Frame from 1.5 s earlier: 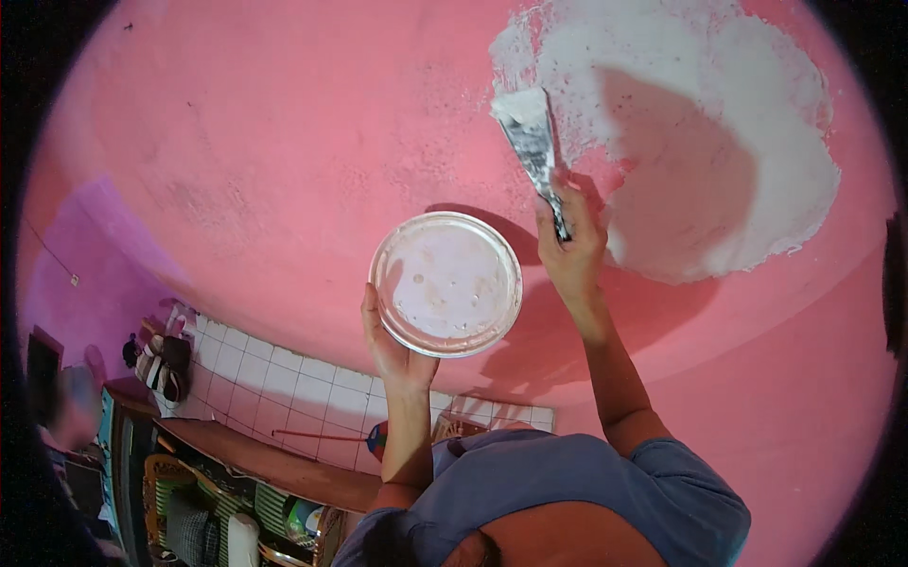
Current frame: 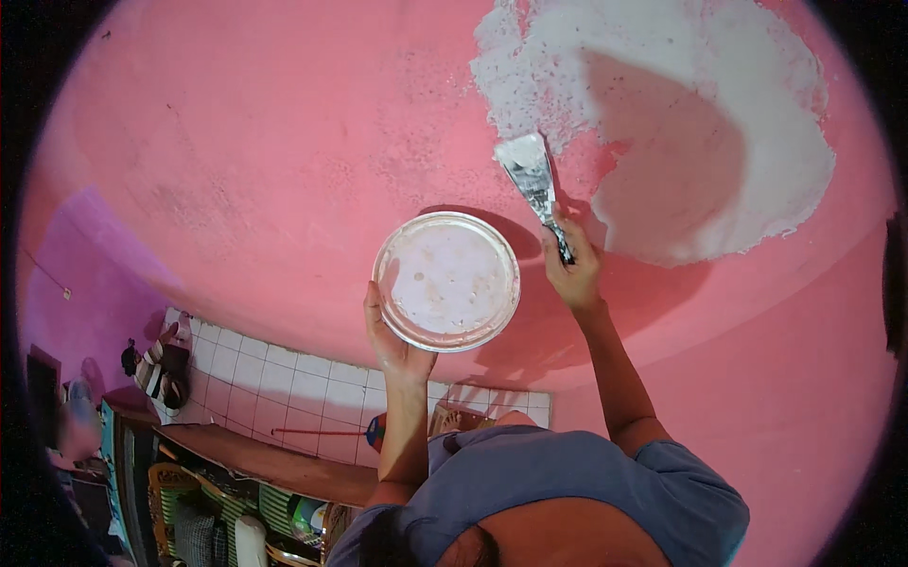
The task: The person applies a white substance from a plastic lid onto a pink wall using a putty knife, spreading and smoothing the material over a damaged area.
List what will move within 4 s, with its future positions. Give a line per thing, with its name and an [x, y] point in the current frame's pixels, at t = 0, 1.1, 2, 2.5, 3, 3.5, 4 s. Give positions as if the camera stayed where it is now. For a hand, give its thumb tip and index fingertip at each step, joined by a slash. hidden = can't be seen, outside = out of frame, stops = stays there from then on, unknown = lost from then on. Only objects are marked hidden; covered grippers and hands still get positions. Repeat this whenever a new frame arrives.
metal putty knife with black handle: [539, 196] [525, 87] [534, 60] [517, 122] [538, 124] [524, 116] [542, 158]
right hand: [544, 227]/[551, 207] [532, 124]/[542, 107] [540, 106]/[552, 86] [524, 167]/[535, 140] [541, 165]/[555, 141] [537, 163]/[546, 137] [550, 204]/[563, 175]

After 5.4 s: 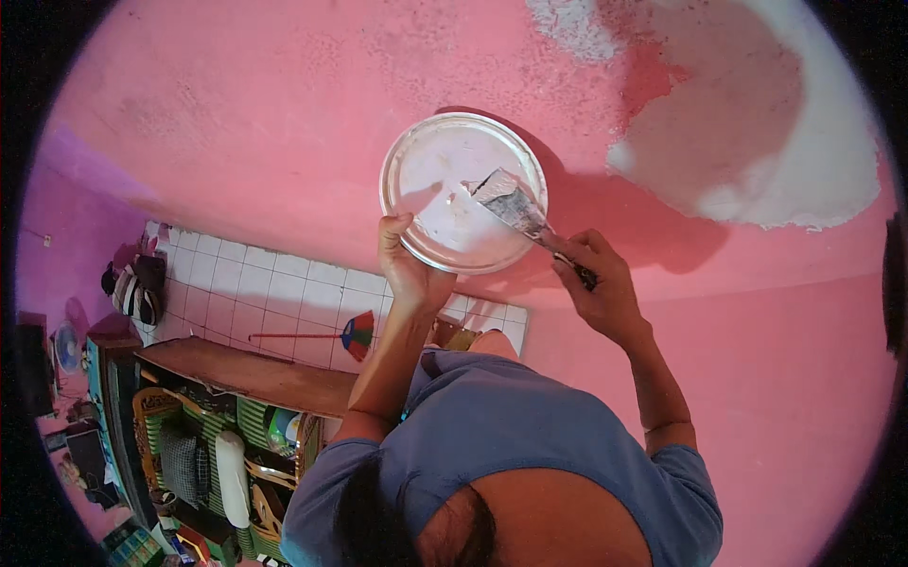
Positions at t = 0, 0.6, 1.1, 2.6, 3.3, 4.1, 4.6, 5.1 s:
round white plastic lid: [463, 193] [468, 202] [479, 208] [447, 192] [456, 195] [454, 192] [468, 186] [468, 196]
metal putty knife with black handle: [531, 227] [529, 234] [545, 242] [581, 265] [544, 281] [582, 246] [577, 245] [549, 287]
left hand: [401, 217]/[428, 177] [408, 240]/[459, 194] [421, 244]/[464, 200] [385, 229]/[431, 180] [386, 232]/[434, 184] [407, 243]/[450, 198] [430, 230]/[456, 185] [428, 216]/[459, 188]
right hand: [560, 267]/[546, 237] [553, 275]/[543, 250] [567, 277]/[555, 254] [599, 302]/[598, 266] [571, 293]/[550, 302] [610, 277]/[603, 232] [605, 268]/[589, 230] [571, 293]/[552, 268]

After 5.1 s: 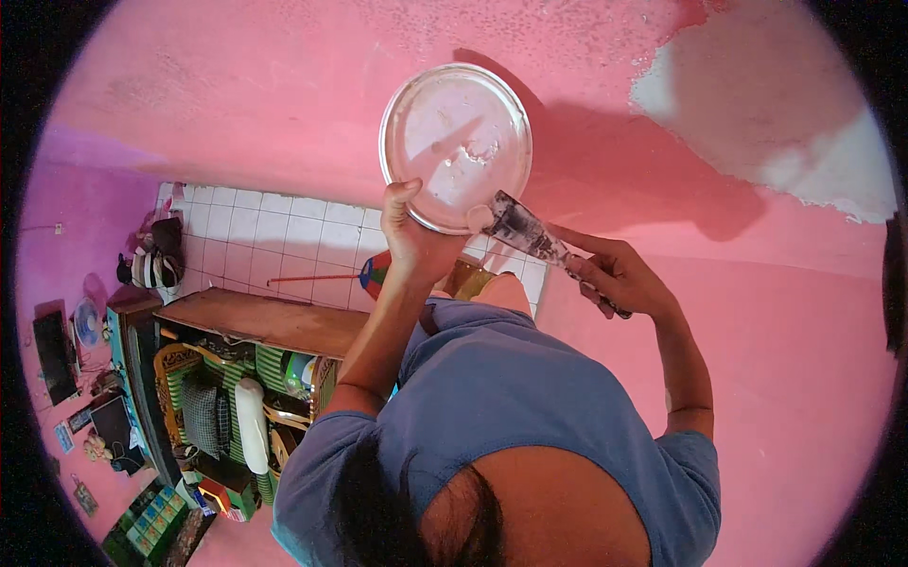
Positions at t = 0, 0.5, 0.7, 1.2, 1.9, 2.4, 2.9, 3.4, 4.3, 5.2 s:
round white plastic lid: [455, 149] [468, 156] [468, 164] [496, 192] [464, 117] [480, 121] [505, 119] [460, 132] [438, 136] hidden
metal putty knife with black handle: [550, 249] [588, 216] [578, 220] [542, 217] [643, 75] [659, 77] [660, 50] [608, 77] [605, 65] [581, 40]
left hand: [404, 175]/[449, 139] [379, 171]/[436, 131] [381, 167]/[443, 134] [405, 175]/[468, 160] [361, 131]/[427, 87] [374, 115]/[441, 72] [405, 108]/[470, 76] [360, 140]/[419, 104] [341, 154]/[394, 114] unknown
right hand: [574, 259]/[555, 228] [608, 234]/[594, 191] [599, 239]/[582, 201] [568, 236]/[549, 194] [656, 138]/[650, 83] [657, 141]/[672, 98] [644, 93]/[668, 64] [589, 105]/[610, 84] [577, 100]/[601, 77] [551, 71]/[578, 49]

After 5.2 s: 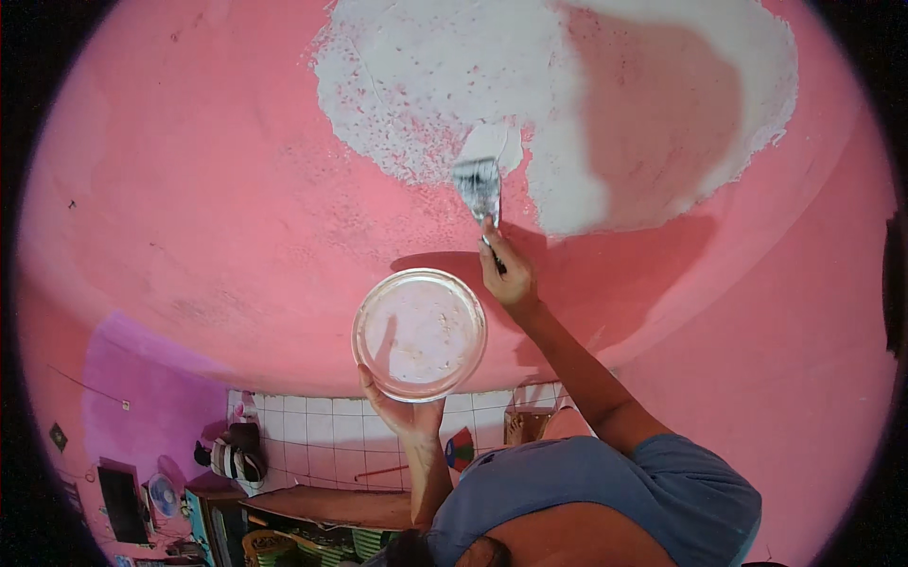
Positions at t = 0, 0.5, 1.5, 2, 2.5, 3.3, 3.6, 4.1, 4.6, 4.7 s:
metal putty knife with black handle: [487, 213] [507, 188] [512, 244] [508, 218] [487, 209] [506, 259] [516, 209] [515, 172] [501, 177] [495, 172]
right hand: [481, 248]/[486, 222] [497, 227]/[507, 198] [505, 273]/[508, 248] [505, 250]/[508, 224] [483, 247]/[484, 221] [503, 285]/[505, 261] [508, 241]/[515, 219] [513, 221]/[520, 190] [505, 227]/[508, 194] [506, 220]/[508, 184]

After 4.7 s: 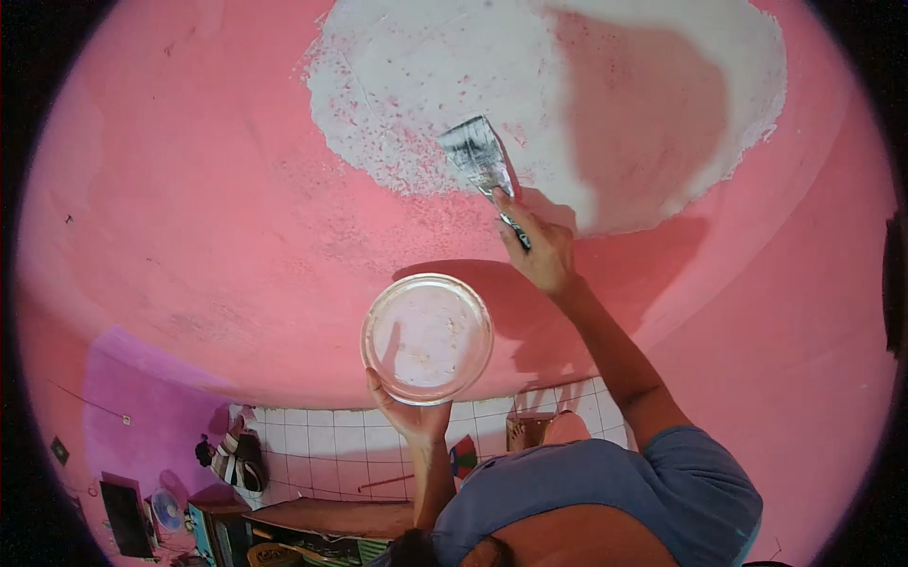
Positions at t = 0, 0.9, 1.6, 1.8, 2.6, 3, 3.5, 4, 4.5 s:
metal putty knife with black handle: [494, 180] [576, 161] [594, 170] [519, 150] [605, 176] [575, 176] [548, 189] [520, 243] [530, 263]
right hand: [505, 227]/[507, 192] [617, 184]/[596, 162] [621, 195]/[612, 177] [575, 178]/[557, 156] [615, 202]/[613, 183] [593, 202]/[587, 185] [548, 228]/[555, 207] [523, 275]/[533, 256] [527, 286]/[530, 270]

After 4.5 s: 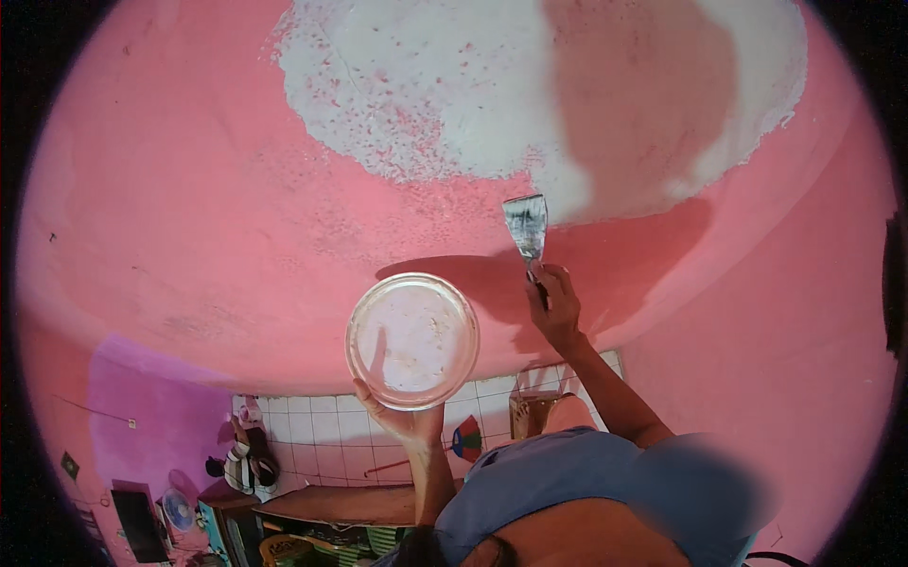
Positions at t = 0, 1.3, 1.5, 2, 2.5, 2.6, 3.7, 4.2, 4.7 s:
metal putty knife with black handle: [531, 252] [503, 228] [501, 163] [502, 153] [479, 159] [472, 128] [501, 113] [488, 204] [478, 238]
right hand: [529, 276]/[532, 260] [496, 262]/[499, 243] [492, 214]/[501, 176] [486, 210]/[496, 166] [467, 212]/[470, 176] [464, 179]/[467, 143] [476, 168]/[503, 116] [500, 230]/[493, 195] [514, 250]/[468, 258]

